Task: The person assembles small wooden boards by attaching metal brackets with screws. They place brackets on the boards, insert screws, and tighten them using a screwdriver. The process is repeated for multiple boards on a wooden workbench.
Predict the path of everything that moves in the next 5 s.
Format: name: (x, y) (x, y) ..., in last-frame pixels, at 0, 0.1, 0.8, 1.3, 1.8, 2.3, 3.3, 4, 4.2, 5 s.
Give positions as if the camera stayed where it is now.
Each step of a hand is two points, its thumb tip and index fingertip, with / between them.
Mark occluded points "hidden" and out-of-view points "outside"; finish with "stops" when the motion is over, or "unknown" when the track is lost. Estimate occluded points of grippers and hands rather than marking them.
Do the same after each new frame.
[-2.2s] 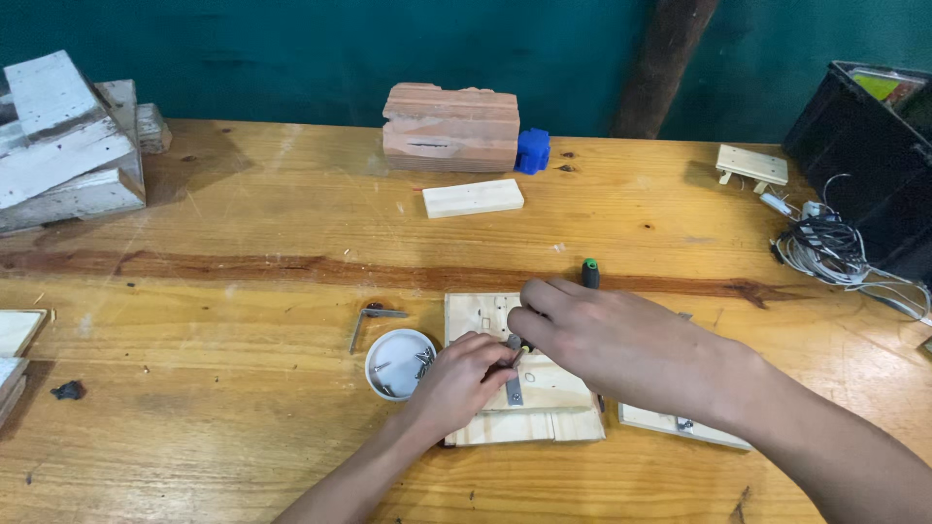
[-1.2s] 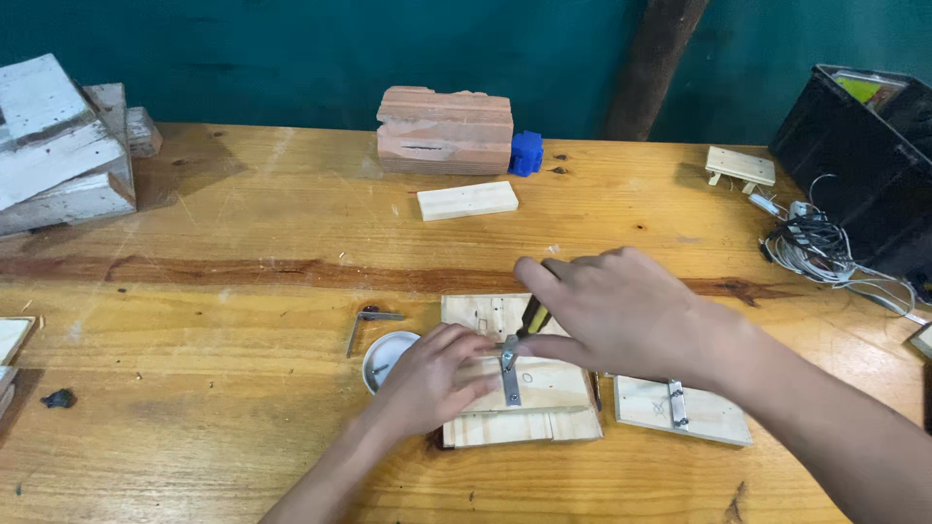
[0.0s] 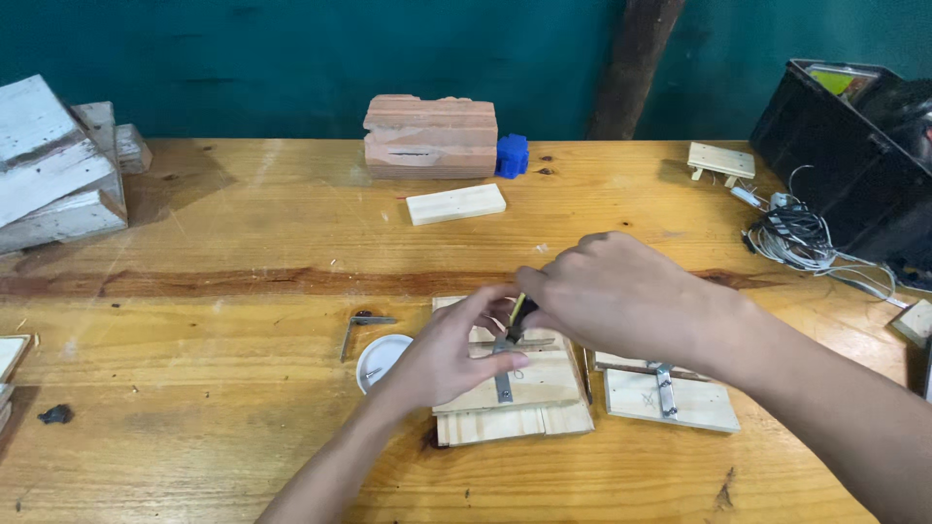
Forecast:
black and yellow screwdriver: (520, 316) (520, 309) (520, 302) (515, 317) (513, 313) (498, 311) (464, 303) (478, 307) (479, 312) (517, 325)
left hand: (522, 366)/(520, 293) (527, 355)/(512, 312) (520, 344)/(509, 317) (526, 348)/(504, 316) (523, 344)/(511, 305) (501, 339)/(500, 336) (504, 336)/(497, 318) (502, 349)/(496, 315) (504, 348)/(505, 345) (525, 342)/(529, 317)
right hand: (535, 316)/(557, 302) (510, 326)/(558, 306) (512, 325)/(557, 294) (511, 301)/(548, 285) (518, 312)/(539, 296) (500, 326)/(518, 302) (454, 317)/(495, 301) (466, 323)/(506, 304) (469, 322)/(514, 322) (496, 313)/(549, 309)

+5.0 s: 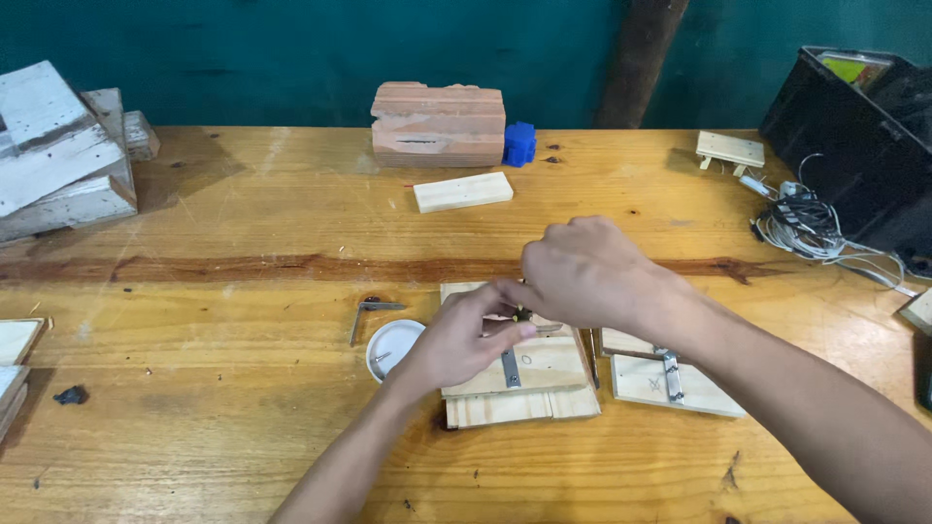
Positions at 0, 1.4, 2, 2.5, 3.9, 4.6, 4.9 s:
black and yellow screwdriver: (523, 309) (522, 284) (508, 316) (508, 306) hidden (611, 286) (558, 306)
left hand: (530, 325)/(534, 301) (518, 312)/(517, 305) (530, 334)/(506, 313) (520, 328)/(498, 317) (515, 325)/(502, 323) (508, 391)/(496, 333) (516, 403)/(491, 342)
right hand: (501, 296)/(554, 294) (507, 292)/(546, 284) (544, 318)/(516, 319) (525, 315)/(519, 304) (500, 319)/(520, 318) (619, 298)/(618, 269) (572, 319)/(563, 294)

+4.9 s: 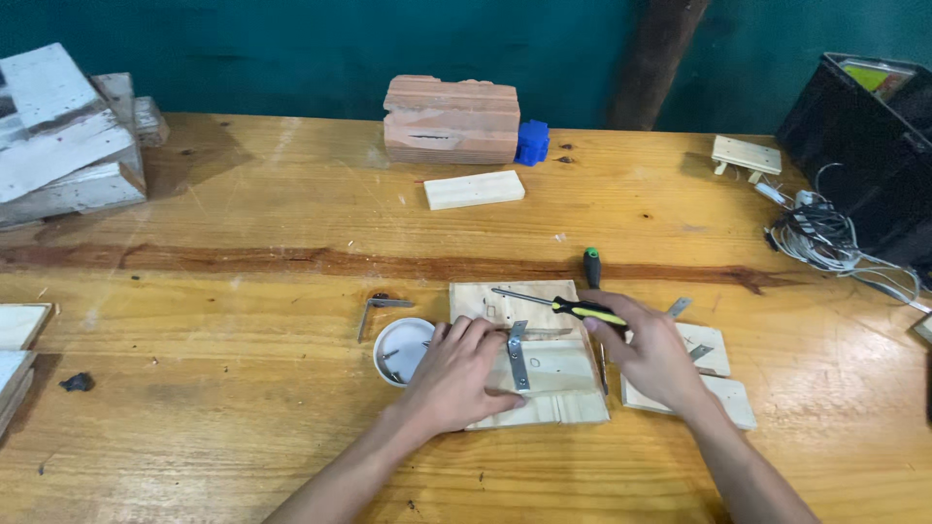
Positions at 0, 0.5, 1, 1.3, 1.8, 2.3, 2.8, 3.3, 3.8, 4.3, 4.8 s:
black and yellow screwdriver: (574, 309) (562, 319) (553, 318) (547, 349) (554, 376) (566, 376) (581, 368) (601, 357) (613, 378) (588, 351) (588, 351)
small wooden board marked with a circle: (527, 365) (502, 387) (390, 422) (382, 417) (366, 407) stops
metal L-bracket: (517, 355) (486, 380) (373, 416) (366, 409) (368, 400) (370, 389) stops
small wooden board marked with a square: (514, 303) (514, 303) (514, 303) (514, 303) (514, 303) (522, 305) (528, 341) (515, 339) (531, 359) (511, 365) (504, 366)
left hand: (527, 404)/(502, 341) (498, 429)/(479, 354) (377, 468)/(364, 398) (368, 457)/(359, 390) (451, 407)/(432, 388) (522, 381)/(515, 355) (516, 388)/(506, 305) (500, 383)/(491, 322) (522, 400)/(517, 336) (457, 329)/(458, 319) (374, 303)/(363, 310)
right hand: (587, 322)/(578, 296) (580, 338)/(585, 315) (566, 337)/(564, 308) (563, 370)/(558, 348) (571, 390)/(568, 375) (537, 338)/(532, 279) (548, 390)/(546, 313) (584, 360)/(596, 340) (592, 354)/(604, 344) (536, 344)/(548, 338) (449, 344)/(457, 341)

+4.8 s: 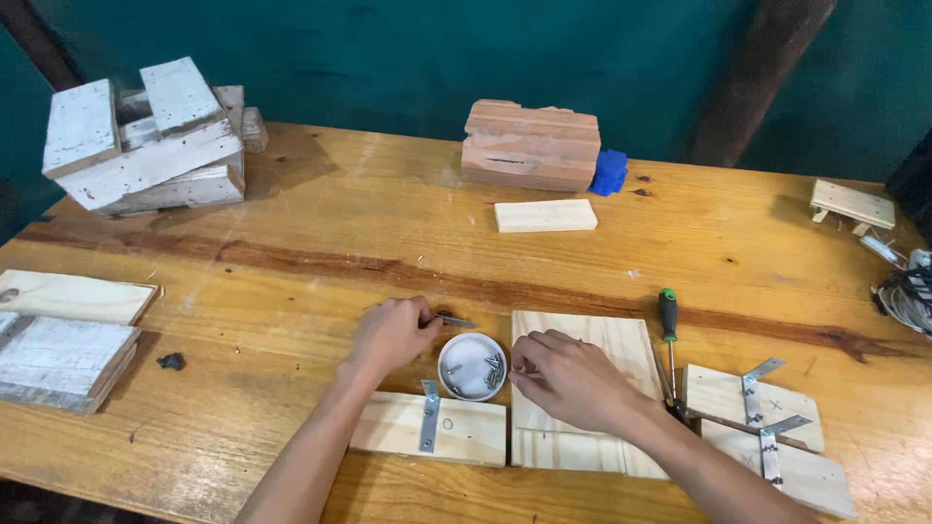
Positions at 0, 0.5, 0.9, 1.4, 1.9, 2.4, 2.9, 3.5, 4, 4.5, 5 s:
metal L-bracket: (449, 322) (582, 342) (595, 399) (589, 384) (574, 386) (574, 385) (574, 387) (578, 365) stops
small metal screw: hidden hidden hidden hidden hidden hidden hidden hidden hidden (534, 393) (598, 404)
left hand: (440, 323)/(429, 328) (564, 349)/(562, 372) (594, 381)/(588, 399) (566, 359)/(545, 379) (574, 406)/(560, 369) (572, 405)/(560, 369) (571, 404)/(562, 367) (523, 352)/(527, 340) (456, 331)/(461, 329) (500, 369)/(515, 362) (609, 418)/(606, 396)
right hand: (515, 375)/(522, 373) (566, 419)/(573, 347) (577, 444)/(588, 374) (576, 429)/(588, 374) (569, 432)/(574, 376) (568, 429)/(575, 377) (582, 427)/(578, 375) (563, 416)/(562, 400) (460, 376)/(462, 370) (536, 402)/(537, 393) (604, 413)/(606, 402)

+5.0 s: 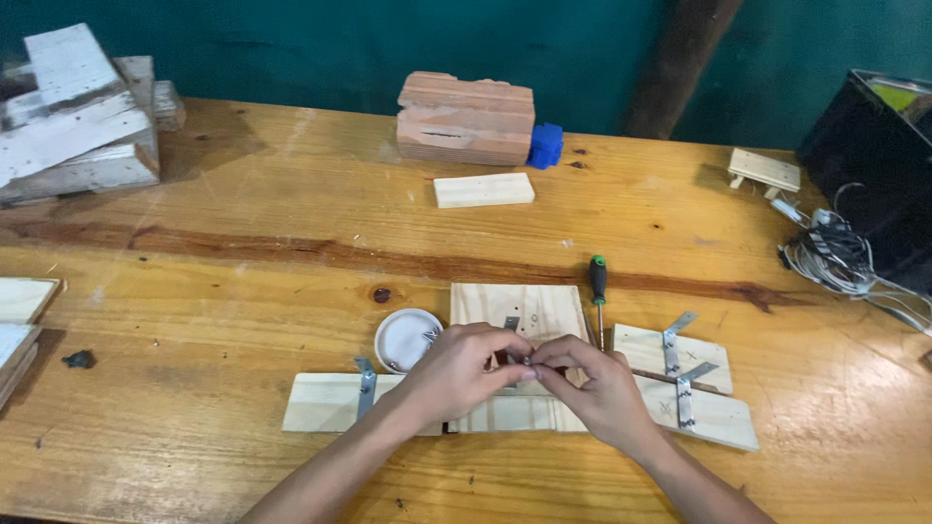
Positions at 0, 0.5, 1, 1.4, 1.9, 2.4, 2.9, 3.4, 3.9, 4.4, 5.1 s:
black and yellow screwdriver: (591, 365) (591, 365) (628, 390) (663, 332) hidden hidden hidden hidden hidden hidden (637, 300)
metal L-bracket: (511, 327) (509, 338) (510, 345) (510, 339) (526, 365) stops
small metal screw: (527, 362) (519, 369) (512, 375) (514, 372) hidden hidden hidden hidden hidden hidden hidden
left hand: (534, 373)/(533, 354) (515, 378)/(527, 370) (511, 374)/(522, 371) (510, 377)/(523, 364) (576, 346)/(560, 278) (575, 341)/(550, 314) (571, 340)/(549, 313) (575, 341)/(554, 315) (579, 341)/(559, 311) (579, 338)/(558, 307) (534, 286)/(550, 260)
right hand: (534, 371)/(536, 360) (574, 347)/(586, 343) (587, 372)/(630, 393) (635, 342)/(663, 337) (563, 347)/(574, 313) (533, 352)/(543, 329) (534, 352)/(543, 329) (537, 350)/(557, 333) (539, 351)/(556, 329) (540, 347)/(557, 325) (543, 404)/(545, 340)

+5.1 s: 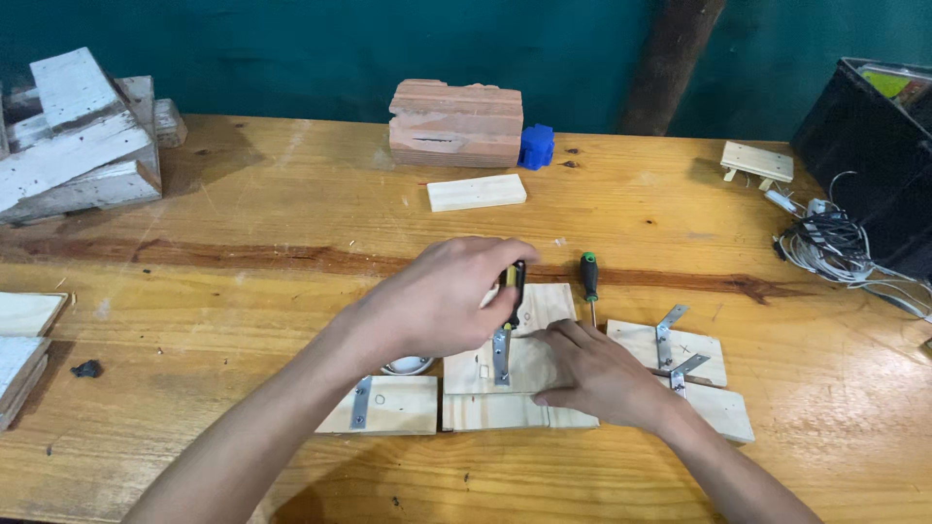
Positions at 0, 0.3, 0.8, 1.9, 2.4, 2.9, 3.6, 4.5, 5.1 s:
left hand: (514, 288)/(531, 261) (515, 281)/(516, 260) (502, 294)/(517, 281) (532, 297)/(508, 279) (534, 301)/(528, 281) (513, 301)/(538, 273) (532, 319)/(546, 270) (538, 294)/(519, 284) (509, 314)/(533, 288)
right hand: (536, 405)/(538, 341) (538, 400)/(538, 338) (541, 389)/(538, 327) stops

